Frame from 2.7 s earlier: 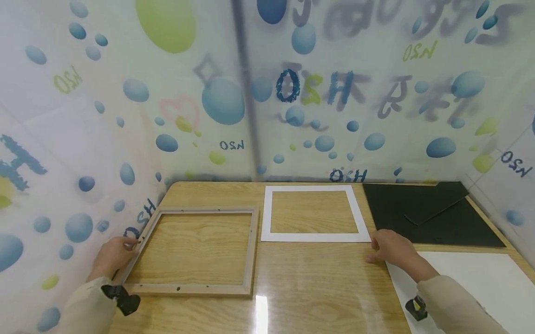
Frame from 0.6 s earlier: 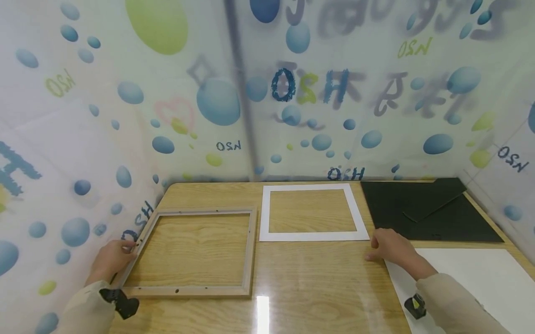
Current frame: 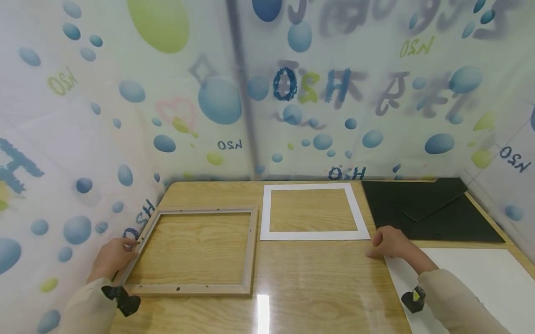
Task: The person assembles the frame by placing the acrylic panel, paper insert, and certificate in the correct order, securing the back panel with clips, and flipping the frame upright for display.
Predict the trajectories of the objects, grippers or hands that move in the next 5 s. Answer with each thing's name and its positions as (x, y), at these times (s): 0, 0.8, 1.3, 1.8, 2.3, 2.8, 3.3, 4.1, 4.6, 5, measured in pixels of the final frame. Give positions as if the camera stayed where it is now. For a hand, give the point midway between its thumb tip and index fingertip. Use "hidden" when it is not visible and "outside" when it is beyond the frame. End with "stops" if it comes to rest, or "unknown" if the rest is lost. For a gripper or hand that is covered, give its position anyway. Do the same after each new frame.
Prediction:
clear acrylic panel: (320, 284) (320, 284) (321, 281) (322, 278) (322, 274) (318, 270) (303, 261) (266, 253) (250, 251) (236, 249)
right hand: (368, 250) (372, 252) (373, 245) (376, 238) (377, 233) (373, 224) (355, 214) (315, 211) (301, 211) (291, 210)

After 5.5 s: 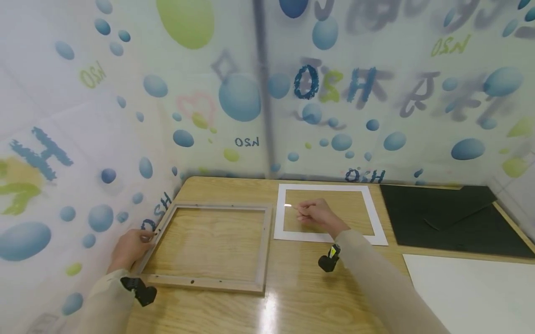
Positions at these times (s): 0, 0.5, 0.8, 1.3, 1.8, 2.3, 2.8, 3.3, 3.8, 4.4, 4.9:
clear acrylic panel: (234, 244) (224, 243) (220, 243) (213, 244) (210, 243) stops
right hand: (294, 207) (281, 208) (276, 208) (265, 208) (260, 207) (256, 206) (256, 205) (257, 206) (255, 208) (256, 209) (256, 212)

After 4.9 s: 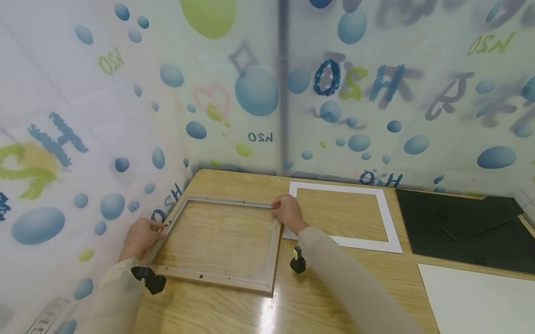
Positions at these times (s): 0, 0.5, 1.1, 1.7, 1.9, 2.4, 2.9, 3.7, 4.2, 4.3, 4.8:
right hand: (267, 210) (274, 207) (318, 203) (362, 204) (373, 208) (385, 215) (384, 219) stops

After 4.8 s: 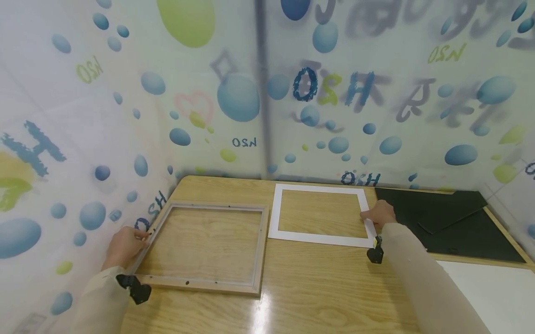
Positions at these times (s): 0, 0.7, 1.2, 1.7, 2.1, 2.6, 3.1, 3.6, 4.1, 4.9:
white paper mat insert: (322, 213) (319, 214) (320, 214) (321, 212) (322, 212) (324, 207) (325, 203) (326, 201) (302, 205) (267, 222)
right hand: (364, 218) (363, 217) (365, 215) (366, 211) (368, 209) (371, 203) (374, 198) (378, 198) (354, 203) (320, 221)

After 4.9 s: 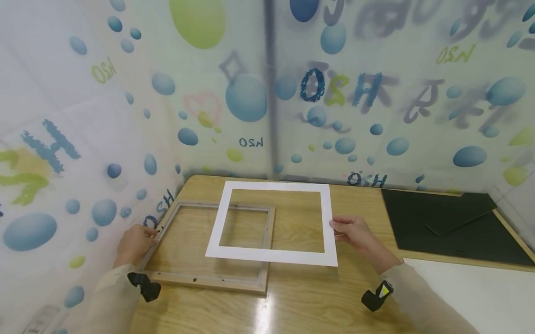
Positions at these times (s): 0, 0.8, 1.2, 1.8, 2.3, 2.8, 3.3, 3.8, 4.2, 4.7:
white paper mat insert: (273, 221) (244, 237) (234, 238) (229, 237) (226, 233) (217, 234) (211, 236) (211, 238) (215, 237) (215, 237)
right hand: (326, 221) (293, 234) (286, 236) (279, 234) (276, 229) (266, 230) (258, 234) (259, 236) stops

